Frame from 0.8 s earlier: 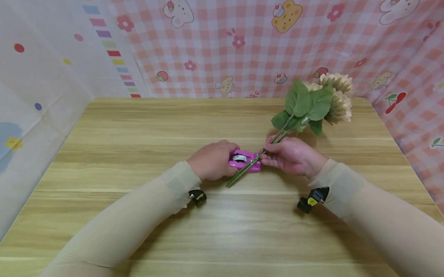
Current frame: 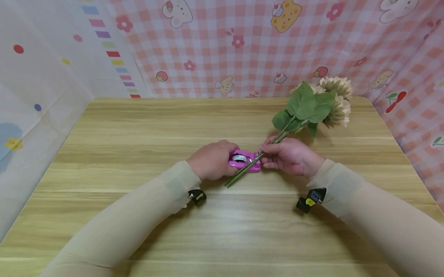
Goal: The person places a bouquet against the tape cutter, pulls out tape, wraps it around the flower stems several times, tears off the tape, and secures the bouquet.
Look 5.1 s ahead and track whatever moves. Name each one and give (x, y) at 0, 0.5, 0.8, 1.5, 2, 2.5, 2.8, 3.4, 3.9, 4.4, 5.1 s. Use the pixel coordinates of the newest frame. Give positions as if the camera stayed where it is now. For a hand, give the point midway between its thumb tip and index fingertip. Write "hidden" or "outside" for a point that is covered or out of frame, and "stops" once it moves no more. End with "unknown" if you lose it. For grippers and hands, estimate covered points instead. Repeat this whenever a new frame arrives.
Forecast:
artificial flower bouquet: (305, 114) (305, 113) (302, 113) (310, 110) (312, 115) (311, 116) (316, 114) (315, 115) (319, 114) (324, 115) (324, 113)

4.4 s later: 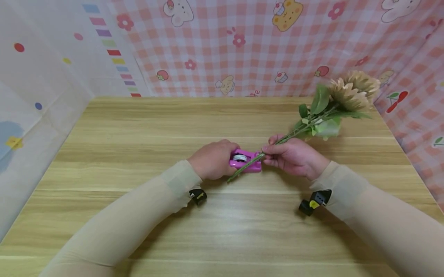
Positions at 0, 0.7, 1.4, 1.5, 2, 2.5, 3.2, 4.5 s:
artificial flower bouquet: (325, 115) (325, 113) (317, 108) (313, 108) (309, 108) (307, 109) (306, 113) (308, 115)

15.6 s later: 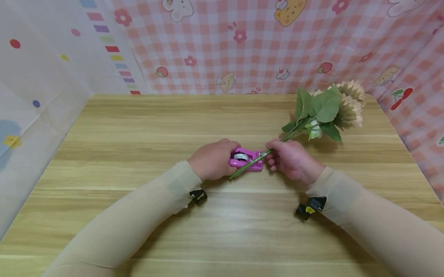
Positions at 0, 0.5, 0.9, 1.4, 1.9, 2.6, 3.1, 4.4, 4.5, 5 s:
artificial flower bouquet: (316, 118) (319, 119) (321, 115) (317, 117) (318, 110) (325, 113) (321, 108) (327, 110) (328, 111) (327, 116)

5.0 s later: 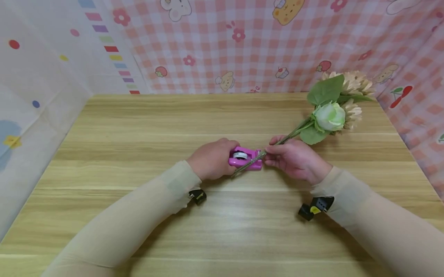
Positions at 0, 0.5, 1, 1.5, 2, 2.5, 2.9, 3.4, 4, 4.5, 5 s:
artificial flower bouquet: (326, 115) (322, 118) (328, 110) (331, 110) (326, 110) (318, 108) (317, 106) (328, 110) (331, 112) (333, 112) (336, 116)

